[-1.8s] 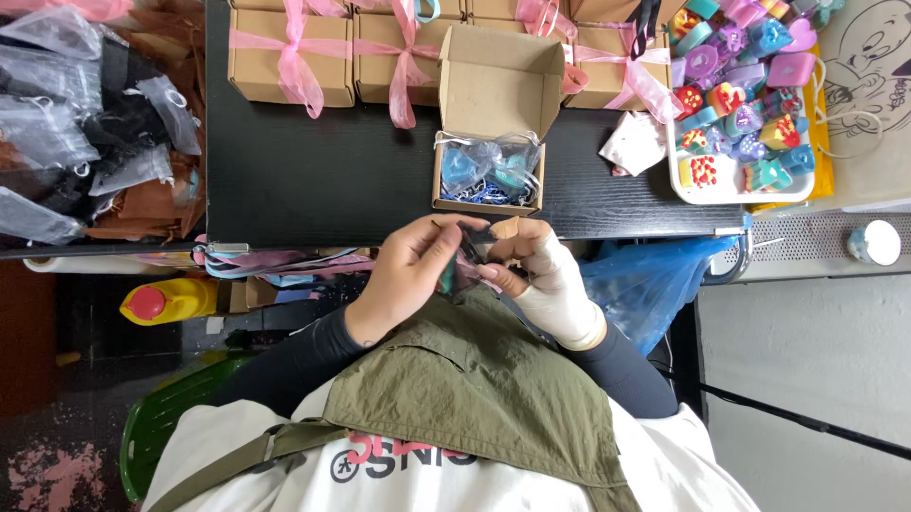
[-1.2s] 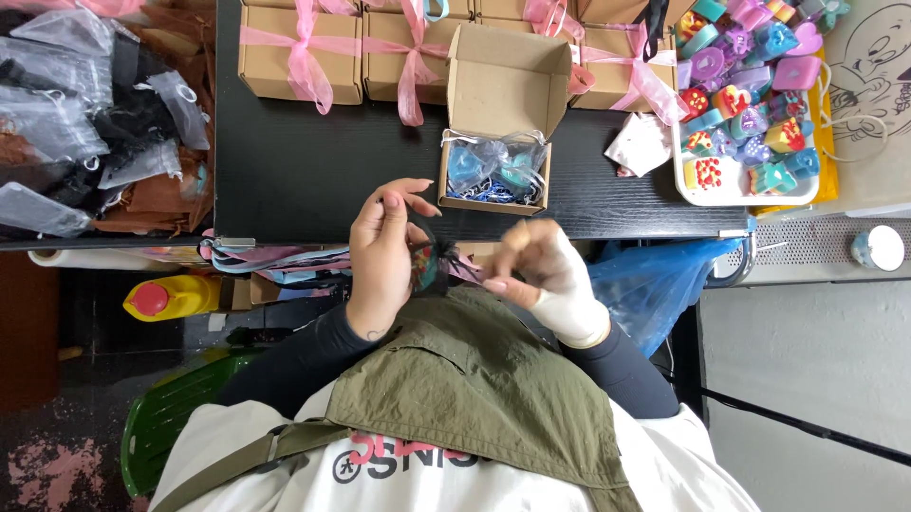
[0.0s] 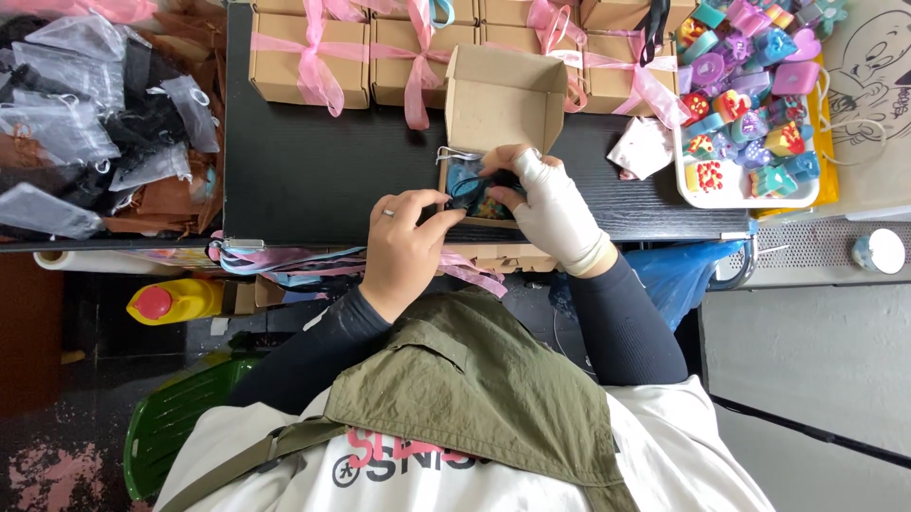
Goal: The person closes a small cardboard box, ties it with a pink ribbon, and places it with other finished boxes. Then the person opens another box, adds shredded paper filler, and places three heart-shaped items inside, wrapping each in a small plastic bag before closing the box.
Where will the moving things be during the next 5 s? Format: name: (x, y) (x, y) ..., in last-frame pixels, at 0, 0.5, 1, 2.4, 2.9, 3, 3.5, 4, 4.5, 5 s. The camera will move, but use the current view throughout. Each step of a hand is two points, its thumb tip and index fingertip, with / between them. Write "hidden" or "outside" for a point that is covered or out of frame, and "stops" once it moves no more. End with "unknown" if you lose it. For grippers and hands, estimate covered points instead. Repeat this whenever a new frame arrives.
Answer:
small cardboard box: (488, 174) (488, 177) (496, 177) (503, 177) (505, 175) (506, 175) (509, 178) (489, 225) (493, 236) (482, 250)
black organza pouch with item: (481, 195) (487, 197) (514, 196) (502, 193) (505, 193) (505, 192) (505, 196) hidden hidden hidden
left hand: (446, 223)/(456, 215) (450, 230)/(453, 222) (497, 219)/(503, 179) (473, 156)/(466, 158) (487, 182)/(477, 167) (484, 172)/(476, 159) (490, 235)/(428, 108) (473, 233)/(454, 175) (477, 264)/(439, 155) (465, 259)/(455, 221)
right hand: (493, 196)/(492, 163) (483, 195)/(491, 163) (538, 198)/(555, 178) (510, 235)/(543, 186) (502, 228)/(539, 169) (496, 231)/(539, 169) (594, 206)/(604, 129) (514, 273)/(623, 191) (503, 271)/(588, 174) (515, 279)/(528, 215)

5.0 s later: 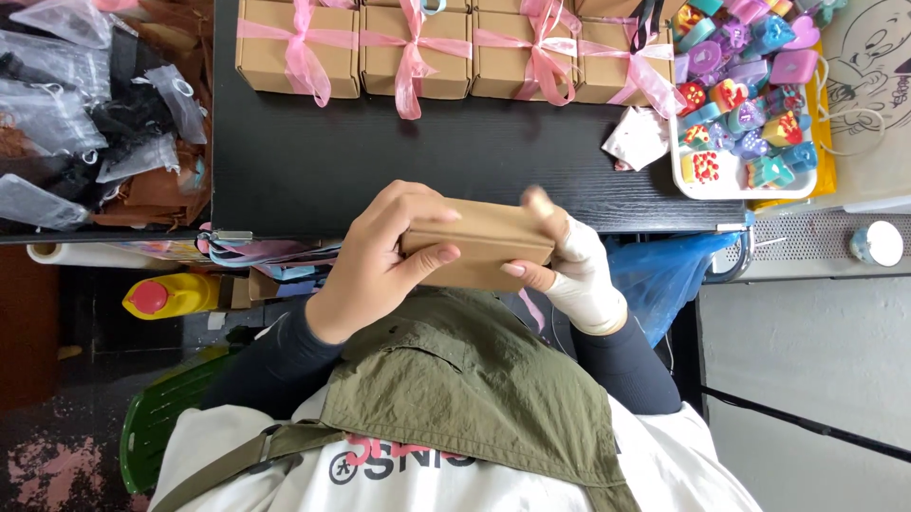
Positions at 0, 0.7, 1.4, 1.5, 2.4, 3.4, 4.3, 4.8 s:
small cardboard box: (475, 245) (467, 181) (469, 140) (470, 140) (475, 142) (478, 136) (479, 138) (442, 184)
pink sheer ribbon: hidden hidden hidden hidden (436, 253) (496, 255) (321, 332) (365, 363)
left hand: (458, 254)/(448, 215) (443, 235)/(446, 225) (271, 270)/(242, 296) (268, 259)/(248, 288) (401, 259)/(393, 246) (421, 267)/(428, 218) (367, 266)/(380, 268) (415, 201)/(443, 198)
right hand: (510, 273)/(522, 209) (468, 244)/(482, 191) (472, 195)/(486, 145) (472, 196)/(487, 146) (477, 194)/(488, 154) (611, 230)/(627, 177) (494, 188)/(519, 114) (444, 248)/(510, 181)

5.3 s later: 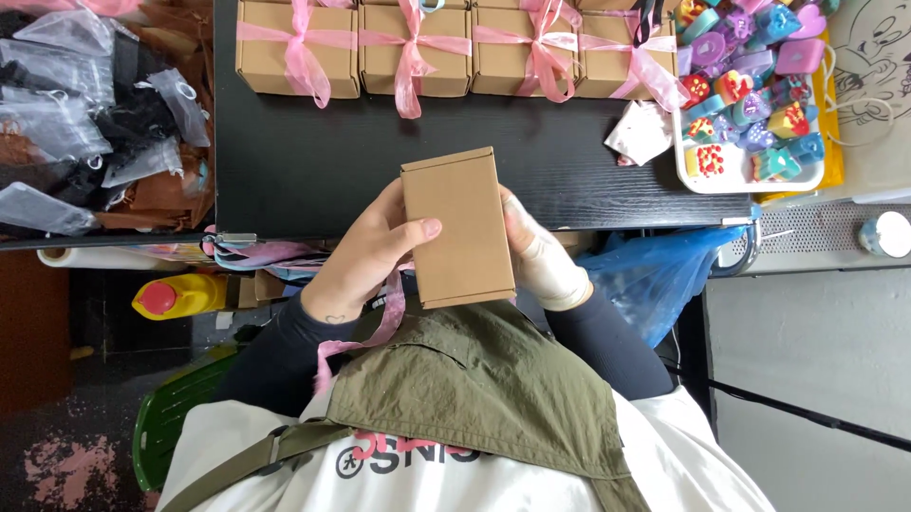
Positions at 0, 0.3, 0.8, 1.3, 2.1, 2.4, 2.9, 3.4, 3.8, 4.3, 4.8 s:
small cardboard box: (458, 228) (440, 210) (456, 203) (458, 199) (459, 203) (461, 205) (464, 201) (464, 203) (462, 200) (478, 218) (482, 231)
pink sheer ribbon: (390, 306) (493, 209) (515, 204) (526, 232) (547, 204) (560, 210) (526, 248) (474, 239) (495, 224) (485, 229) (485, 241)
left hand: (434, 222)/(445, 184) (422, 201)/(427, 159) (446, 200)/(395, 123) (542, 276)/(552, 147) (501, 279)/(549, 185) (508, 276)/(542, 187) (521, 254)/(527, 176) (513, 212)/(519, 150) (510, 195)/(480, 119) (472, 208)/(452, 137) (450, 229)/(460, 166)
right hand: (527, 216)/(469, 174) (554, 200)/(548, 142) (567, 190)/(572, 147) (489, 222)/(481, 193) (650, 161)/(616, 164) (645, 202)/(644, 172) (567, 286)/(567, 224) (518, 157)/(531, 126) (494, 163)/(494, 124) (506, 200)/(524, 150) (511, 240)/(545, 208)

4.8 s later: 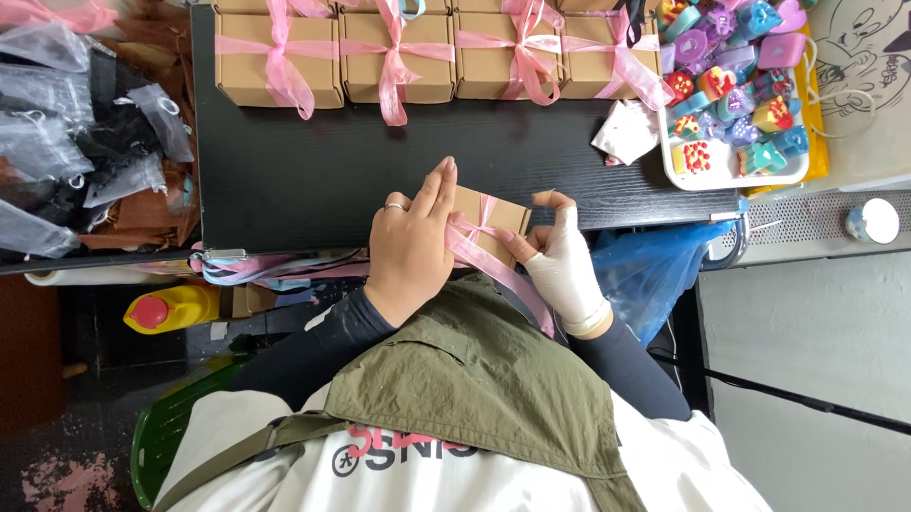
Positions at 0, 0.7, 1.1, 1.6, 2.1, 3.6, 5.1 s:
small cardboard box: (474, 228) (506, 239) (565, 232) (626, 182) (550, 223) (459, 206) (452, 203)
pink sheer ribbon: (477, 238) (477, 239) (507, 238) (554, 215) (536, 223) (466, 199) (452, 190)
left hand: (442, 226)/(449, 163) (418, 223)/(432, 186) (444, 272)/(451, 272) (484, 251)/(500, 266) (436, 235)/(455, 200) (444, 199)/(393, 136) (354, 141)/(342, 153)
right hand: (504, 236)/(536, 202) (557, 230)/(564, 192) (574, 225)/(553, 178) (511, 217)/(541, 147) (601, 205)/(606, 152) (492, 189)/(485, 162) (489, 186)/(480, 166)

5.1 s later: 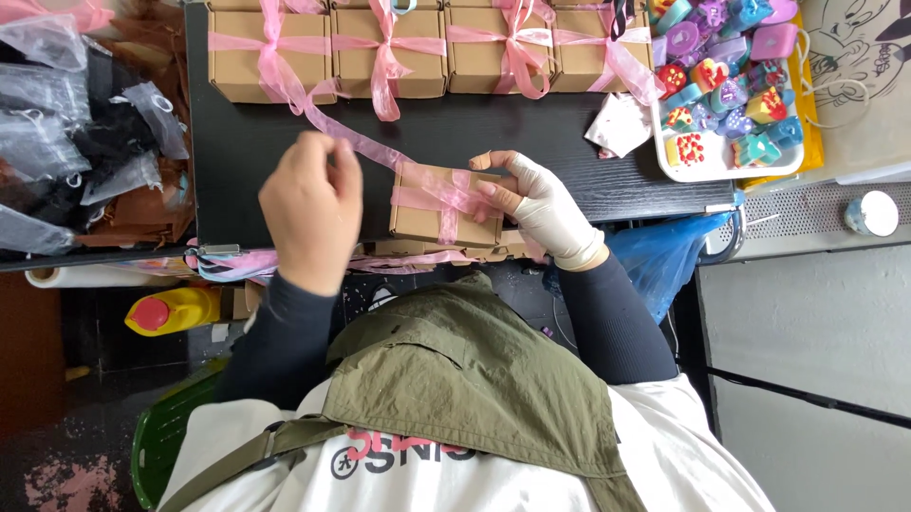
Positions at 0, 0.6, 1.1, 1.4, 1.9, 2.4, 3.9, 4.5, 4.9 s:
small cardboard box: (447, 205) (459, 200) (466, 204) (465, 204) (464, 199) (461, 201) (456, 200) (467, 204) (470, 210)
pink sheer ribbon: (447, 192) (462, 187) (470, 177) (468, 179) (464, 178) (458, 175) (450, 197) (460, 207) (462, 209)
left hand: (347, 144)/(336, 157) (462, 212)/(449, 187) (473, 203)/(454, 199) (471, 195)/(453, 206) (470, 195)/(449, 207) (463, 188)/(446, 200) (426, 194)/(398, 193) (413, 200)/(387, 212) (415, 199)/(395, 209)
right hand: (484, 188)/(475, 167) (496, 193)/(482, 162) (501, 115)/(503, 91) (508, 150)/(539, 108) (482, 230)/(489, 219) (471, 219)/(477, 206) (473, 217)/(504, 171) (502, 205)/(521, 182) (508, 237)/(488, 224)

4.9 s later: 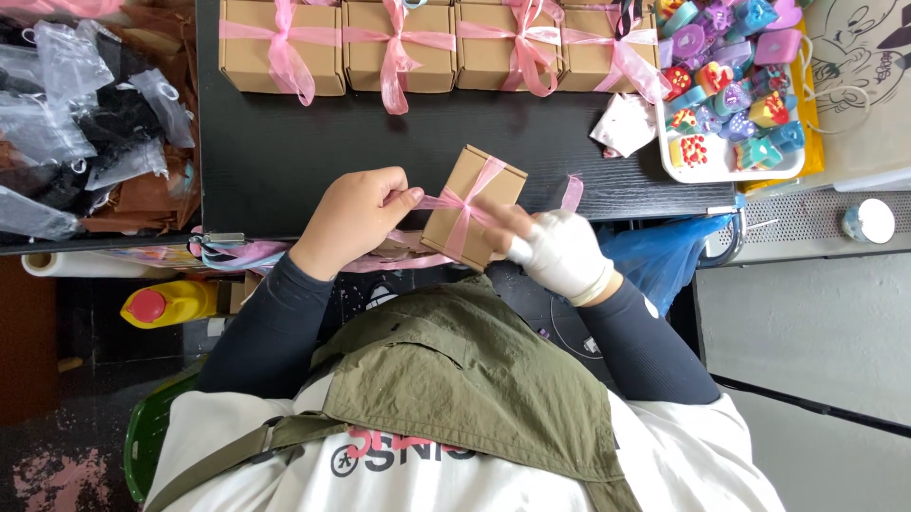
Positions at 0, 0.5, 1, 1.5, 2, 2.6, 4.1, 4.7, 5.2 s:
small cardboard box: (474, 206) (475, 200) (470, 191) (469, 193) (477, 199) (478, 211) (481, 215) (498, 210) (485, 197)
pink sheer ribbon: (465, 205) (462, 202) (458, 189) (465, 189) (465, 209) (484, 224) (480, 211) (497, 214) (484, 208)
left hand: (419, 194)/(398, 204) (412, 250)/(420, 253) (435, 205)/(469, 172) (454, 195)/(484, 172) (472, 208)/(436, 193) (474, 211)/(490, 169) (480, 210)/(490, 194) (456, 214)/(438, 158) (438, 211)/(414, 176)
right hand: (511, 234)/(492, 221) (501, 221)/(483, 201) (511, 206)/(481, 184) (515, 208)/(485, 193) (513, 188)/(498, 184) (529, 181)/(531, 136) (494, 217)/(542, 179) (533, 207)/(569, 201) (524, 216)/(558, 205)

